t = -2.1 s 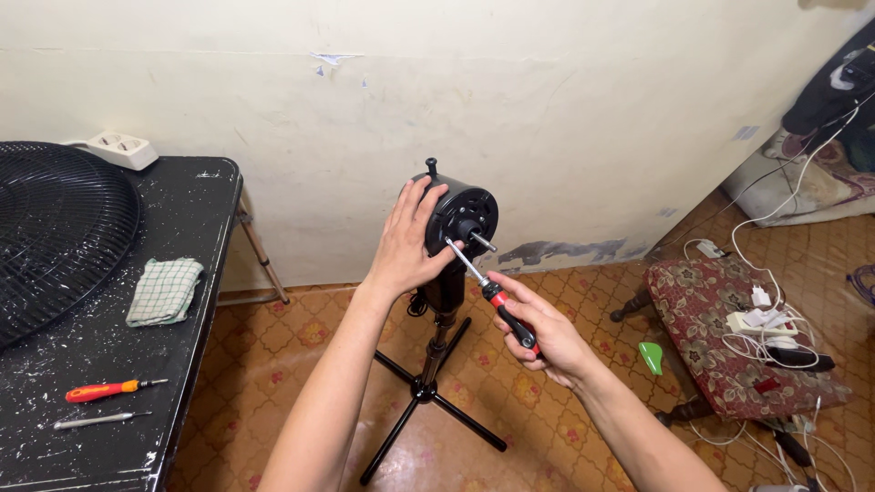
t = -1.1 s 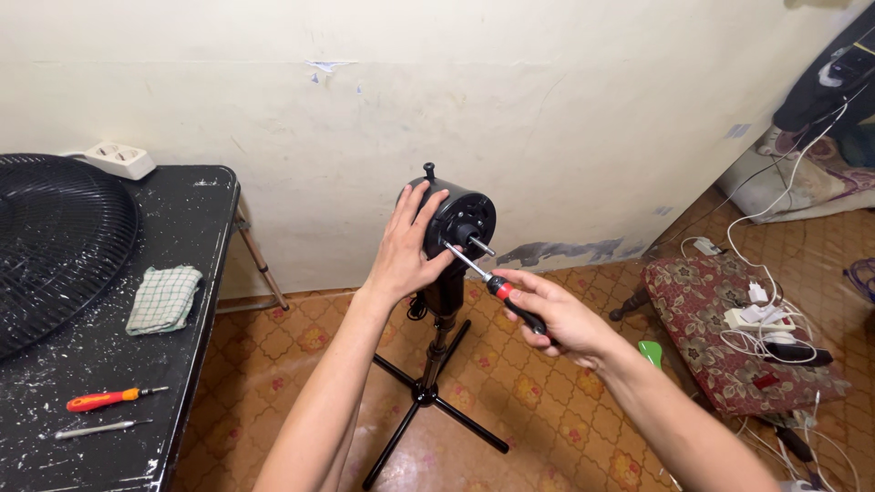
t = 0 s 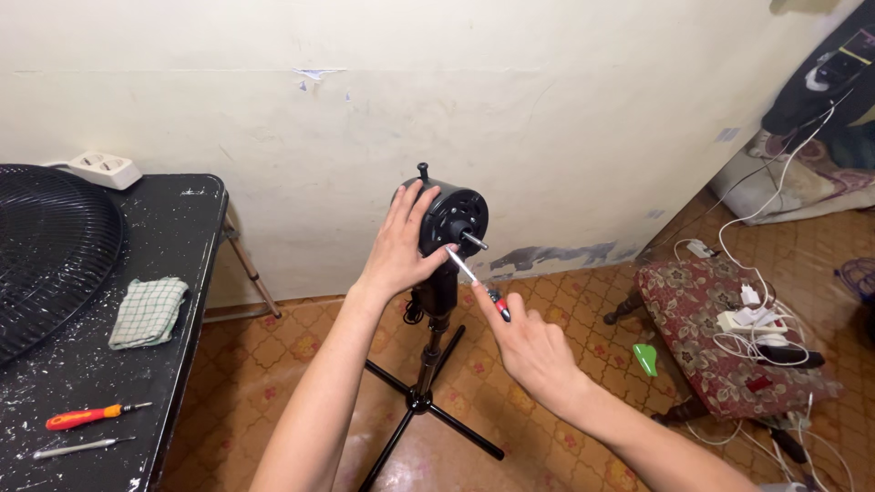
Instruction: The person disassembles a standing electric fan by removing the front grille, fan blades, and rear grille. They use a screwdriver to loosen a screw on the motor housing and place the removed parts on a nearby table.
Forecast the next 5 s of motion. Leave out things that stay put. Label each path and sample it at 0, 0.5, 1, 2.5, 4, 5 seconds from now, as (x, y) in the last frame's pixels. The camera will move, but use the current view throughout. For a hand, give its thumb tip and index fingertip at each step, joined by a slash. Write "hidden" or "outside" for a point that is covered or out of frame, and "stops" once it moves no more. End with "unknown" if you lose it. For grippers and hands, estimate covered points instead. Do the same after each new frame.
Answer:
red and black screwdriver: (491, 294) (534, 290) (515, 275) (507, 239) (508, 294) (509, 287)
left hand: (451, 250)/(433, 188) (456, 253)/(443, 172) (457, 248)/(445, 184) (444, 242)/(437, 182) (459, 260)/(437, 188) (463, 258)/(441, 189)
right hand: (506, 331)/(480, 281) (542, 306)/(533, 267) (524, 278)/(501, 254) (527, 259)/(494, 228) (514, 292)/(492, 274) (507, 287)/(486, 269)

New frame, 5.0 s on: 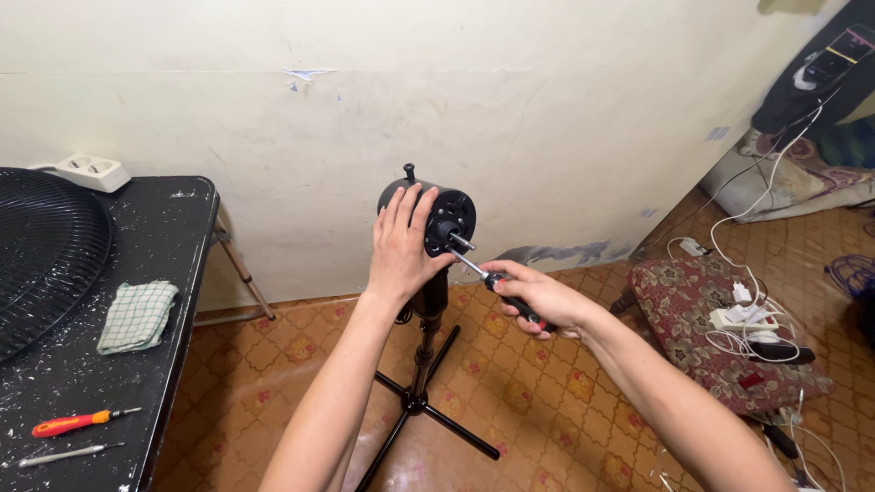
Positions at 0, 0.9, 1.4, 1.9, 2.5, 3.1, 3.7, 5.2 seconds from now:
red and black screwdriver: (500, 287) (497, 290) (474, 321) (406, 327) (176, 349) (251, 317) (121, 366) (98, 379)
left hand: (455, 258)/(432, 189) (449, 265)/(427, 186) (438, 296)/(433, 263) (396, 321)/(356, 271) (164, 346)/(82, 328) (233, 373)/(227, 371) (45, 361)/(25, 361) (70, 392)/(66, 387)
right hand: (499, 287)/(478, 269) (522, 321)/(488, 280) (472, 335)/(473, 299) (412, 342)/(419, 309) (248, 369)/(245, 337) (275, 289)/(278, 272) (179, 375)/(175, 347) (185, 384)/(178, 332)

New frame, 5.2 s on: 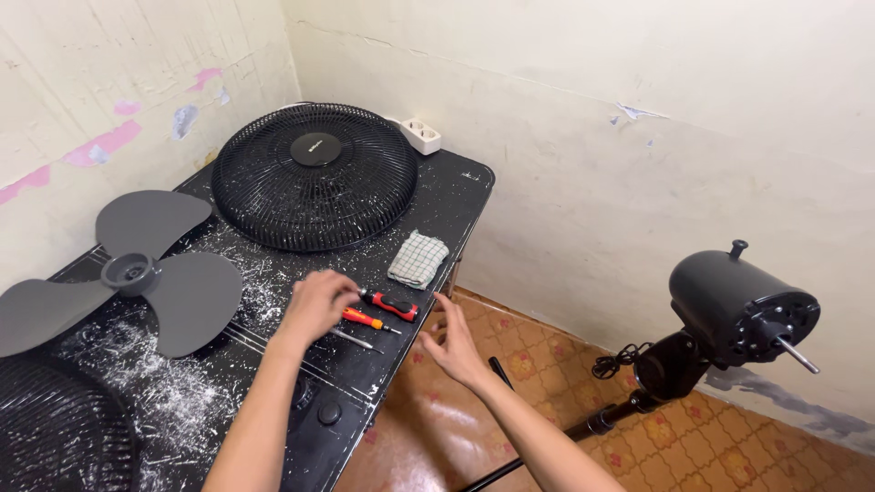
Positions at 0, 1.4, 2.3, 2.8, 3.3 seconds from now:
red and black screwdriver: (376, 299) (389, 313) stops
small orange-red screwdriver with yellow collar: (368, 320) (605, 362) (781, 401) (745, 393) (738, 387)
left hand: (354, 297)/(351, 291) (598, 371)/(600, 343) (705, 356)/(720, 295) stops
right hand: (420, 336)/(434, 293) (775, 484)/(775, 455) (790, 422)/(779, 406) (750, 414)/(748, 401) (746, 406)/(743, 394)

